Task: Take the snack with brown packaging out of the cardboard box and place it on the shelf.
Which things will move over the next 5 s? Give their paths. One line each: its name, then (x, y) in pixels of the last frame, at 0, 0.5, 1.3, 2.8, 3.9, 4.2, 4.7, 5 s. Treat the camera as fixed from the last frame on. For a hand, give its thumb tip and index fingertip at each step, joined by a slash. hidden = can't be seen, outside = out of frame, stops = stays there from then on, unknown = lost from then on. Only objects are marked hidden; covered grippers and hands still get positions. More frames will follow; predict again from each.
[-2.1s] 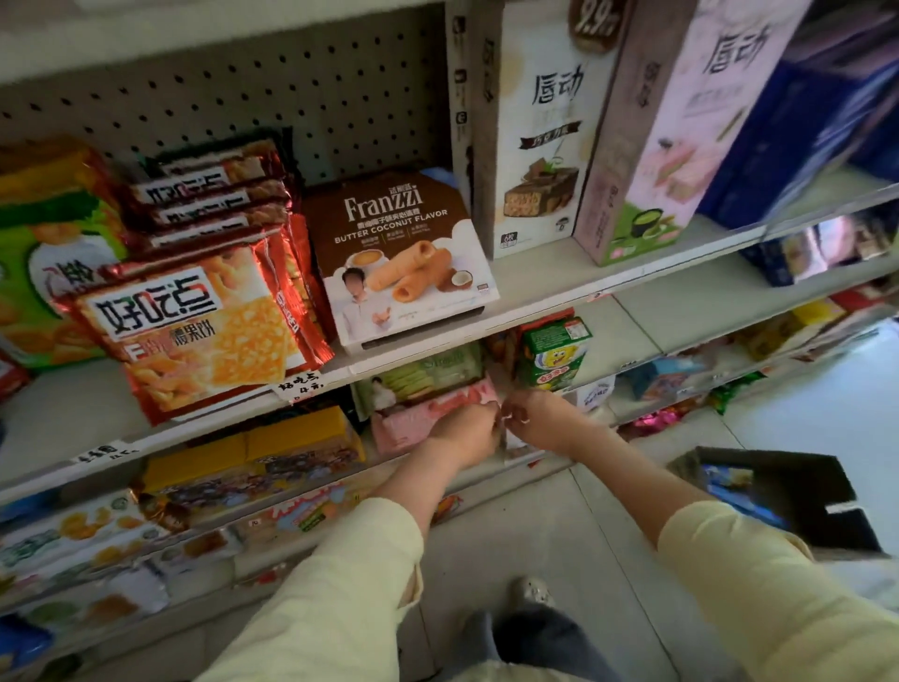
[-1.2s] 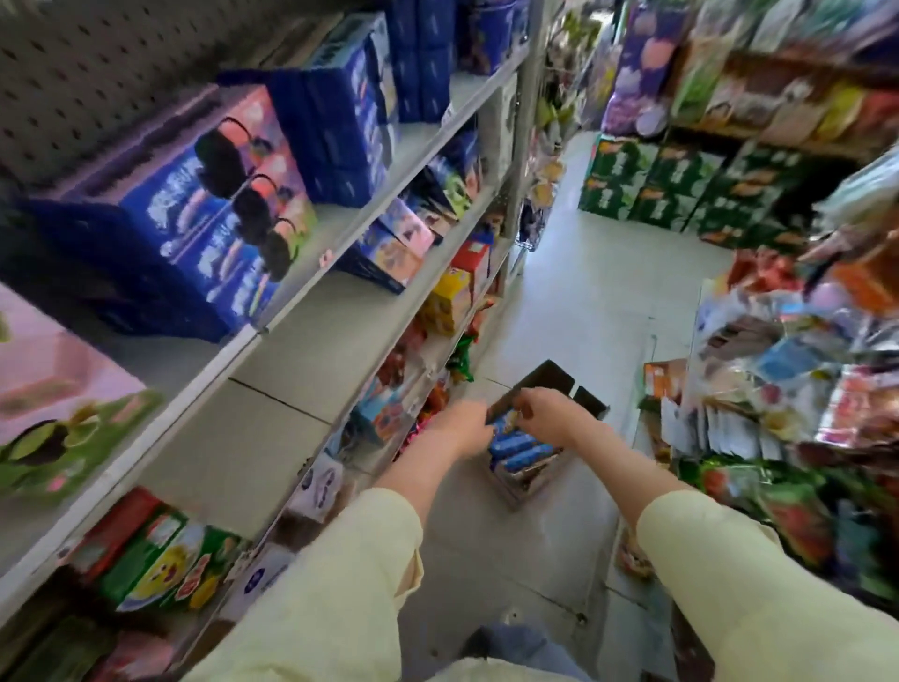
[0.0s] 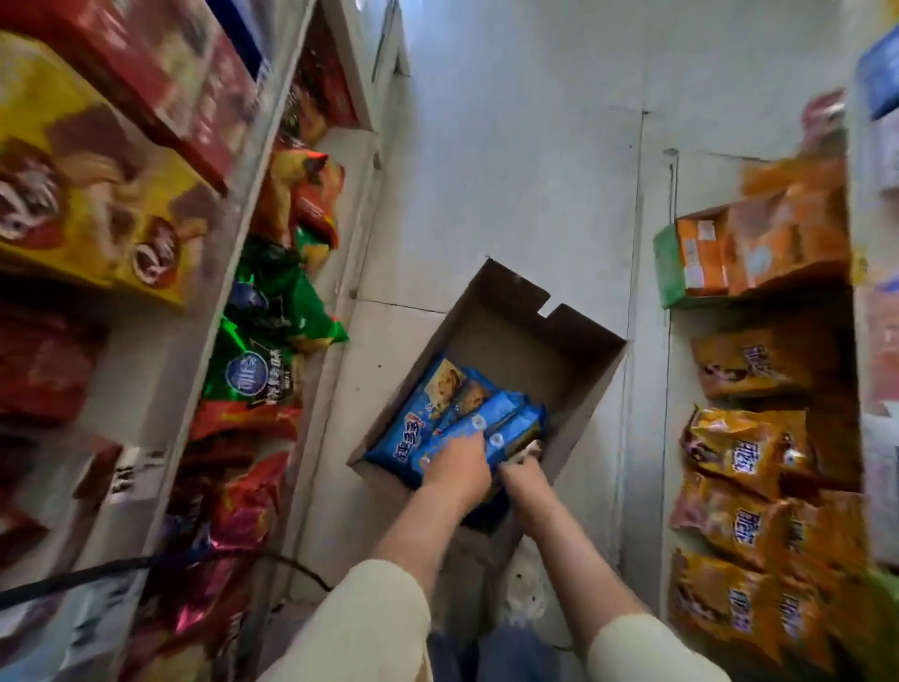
brown snack pack: (525, 451) (530, 454) (532, 395) hidden hidden hidden hidden hidden
left hand: (482, 451)/(477, 449) (482, 466)/(481, 465) (498, 470)/(459, 389) unknown
right hand: (493, 477)/(504, 458) (506, 468)/(522, 474) (507, 442)/(542, 402) unknown

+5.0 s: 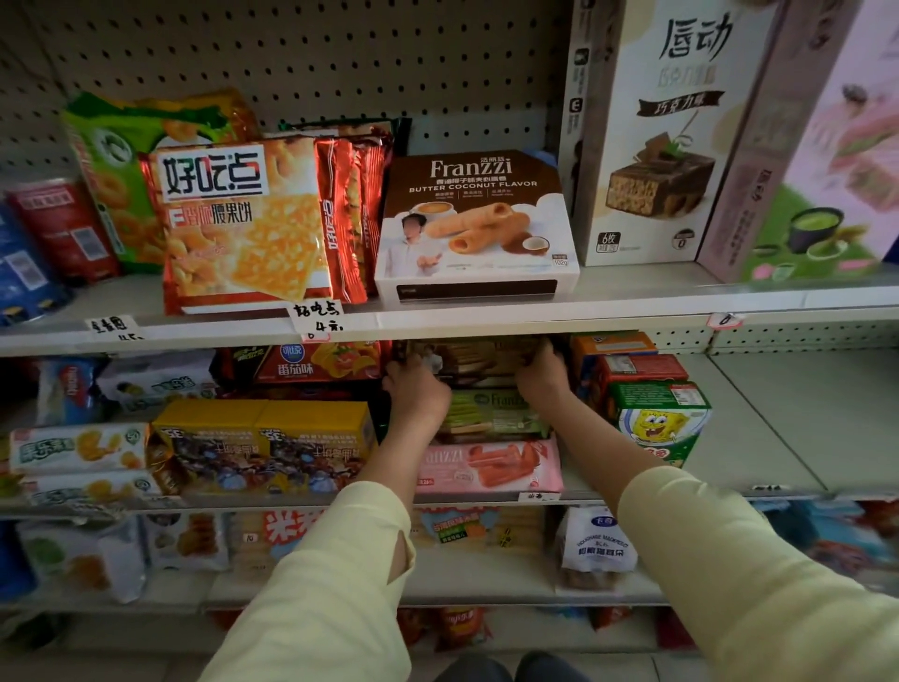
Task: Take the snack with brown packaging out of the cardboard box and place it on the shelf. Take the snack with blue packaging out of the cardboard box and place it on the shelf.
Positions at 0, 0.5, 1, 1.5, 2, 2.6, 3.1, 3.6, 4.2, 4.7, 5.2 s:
green snack pack: (487, 415) (487, 415) (460, 412) (468, 411) (478, 412) (478, 412) (464, 409) stops
left hand: (429, 385)/(421, 356) (431, 404)/(432, 344) (459, 444)/(455, 434) (446, 440)/(453, 407) (449, 370)/(460, 335) (451, 394)/(448, 350) (456, 437)/(453, 412) (670, 518)/(665, 514) outside outside outside
right hand: (526, 367)/(540, 342) (504, 385)/(522, 334) (512, 435)/(494, 396) (520, 427)/(508, 396) (498, 370)/(492, 336) (477, 407)/(475, 353) (502, 430)/(490, 390) (699, 511)/(686, 513) outside outside outside

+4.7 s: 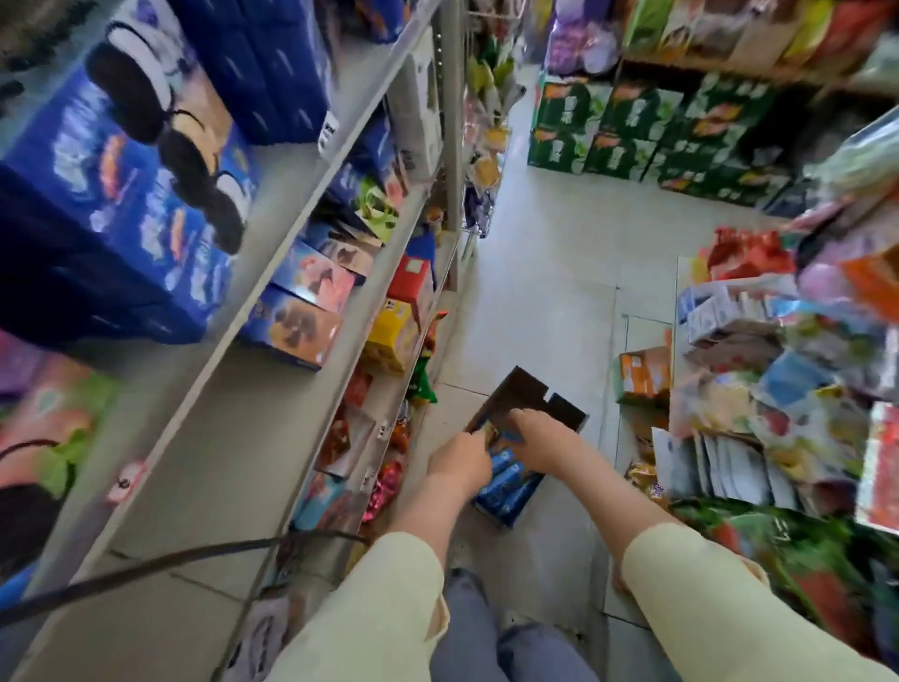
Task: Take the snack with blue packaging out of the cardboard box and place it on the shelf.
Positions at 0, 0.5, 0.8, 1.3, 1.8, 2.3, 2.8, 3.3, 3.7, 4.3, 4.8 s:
blue cookie pack: hidden (502, 445) (502, 445) (491, 461) (499, 419) (519, 379) (474, 362) (333, 455) (222, 530) (95, 590) (46, 612)
left hand: (481, 450)/(482, 449) (487, 403)/(485, 408) (476, 428)/(476, 428) (479, 454)/(477, 451) (479, 421)/(478, 410) (502, 371)/(503, 382) (462, 366)/(435, 351) (353, 470)/(314, 425) (238, 541)/(182, 528) (104, 601)/(16, 601) (76, 606)/(1, 638)
right hand: (514, 438)/(513, 430) (534, 420)/(532, 411) (523, 446)/(520, 435) (500, 468)/(491, 454) (508, 439)/(518, 434) (514, 376)/(511, 383) (456, 373)/(463, 358) (358, 467)/(327, 439) (242, 538)/(216, 509) (159, 534)/(136, 487) (103, 540)/(79, 496)

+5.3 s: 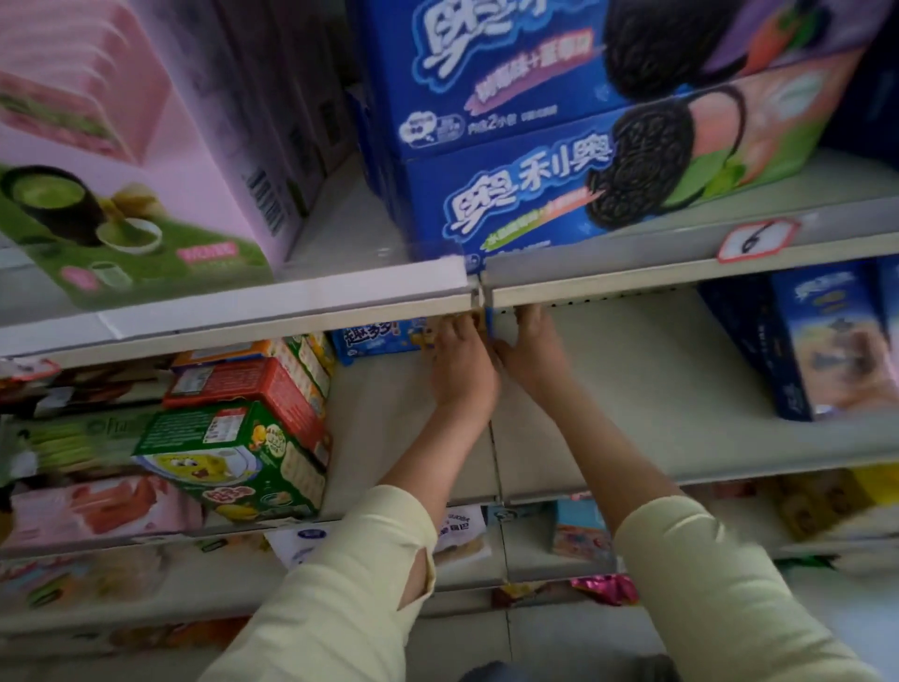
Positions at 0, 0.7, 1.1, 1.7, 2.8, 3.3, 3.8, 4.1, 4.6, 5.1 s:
blue cookie pack: (405, 336) hidden hidden hidden hidden hidden (385, 386) stops
blue cookie pack: hidden hidden outside outside outside (875, 588) (661, 450) (513, 397) (484, 389) (420, 355)
left hand: (479, 344)/(463, 313) outside/(838, 679) outside outside outside (814, 608)/(885, 575) (600, 465)/(639, 421) (471, 417)/(491, 366) (461, 411)/(445, 348) (424, 400)/(441, 375)
right hand: (494, 341)/(515, 306) outside/(830, 680) outside outside outside (864, 629)/outside (655, 492)/(775, 416) (568, 421)/(618, 326) (532, 404)/(540, 346) (472, 355)/(483, 327)

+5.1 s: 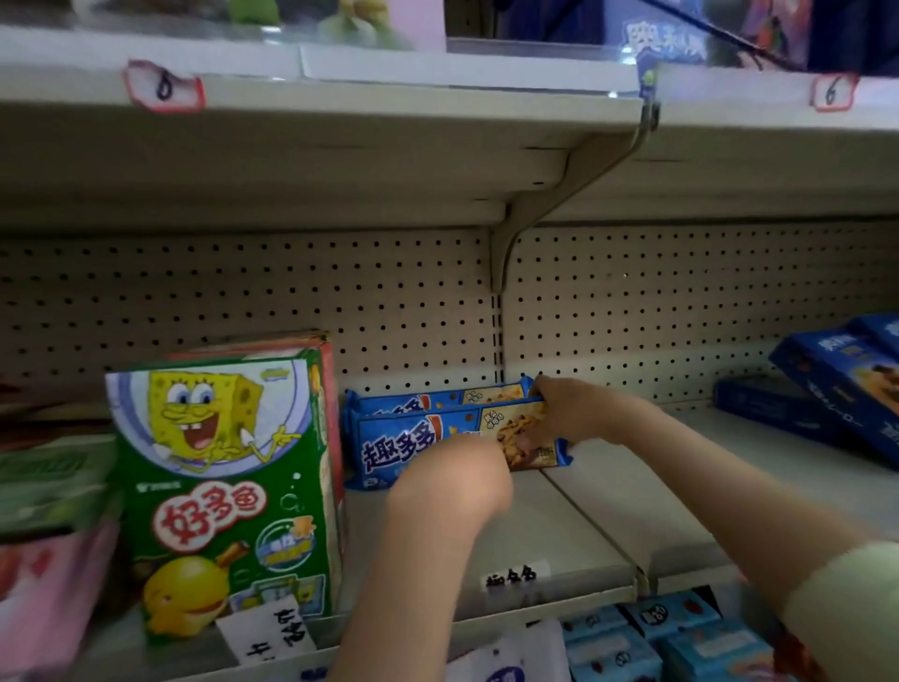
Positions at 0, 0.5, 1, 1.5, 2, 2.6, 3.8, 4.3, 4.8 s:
blue cookie pack: (457, 440) (439, 434) (374, 443) stops
left hand: (477, 470)/(487, 455) (510, 437)/(506, 412) outside outside outside outside outside outside outside
right hand: (518, 440)/(525, 411) (535, 415)/(537, 351) outside outside outside outside unknown

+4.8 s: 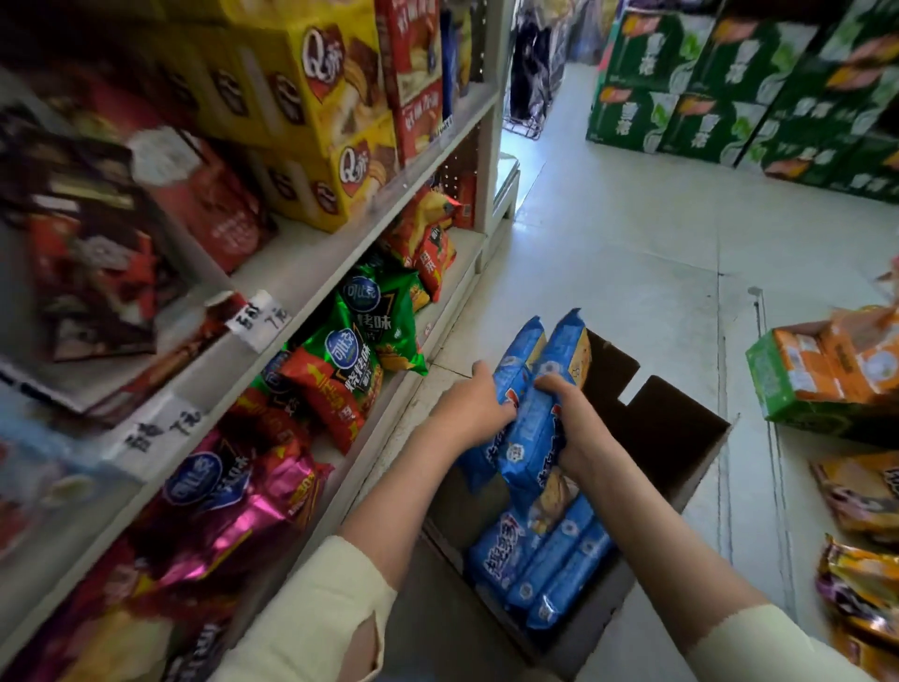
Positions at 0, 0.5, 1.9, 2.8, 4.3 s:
blue cookie pack: (544, 411) (489, 144) hidden hidden hidden
blue cookie pack: (506, 394) (396, 98) hidden hidden hidden
left hand: (512, 401)/(485, 378) (416, 129)/(356, 65) unknown
right hand: (524, 378)/(537, 388) (444, 91)/(471, 125) unknown

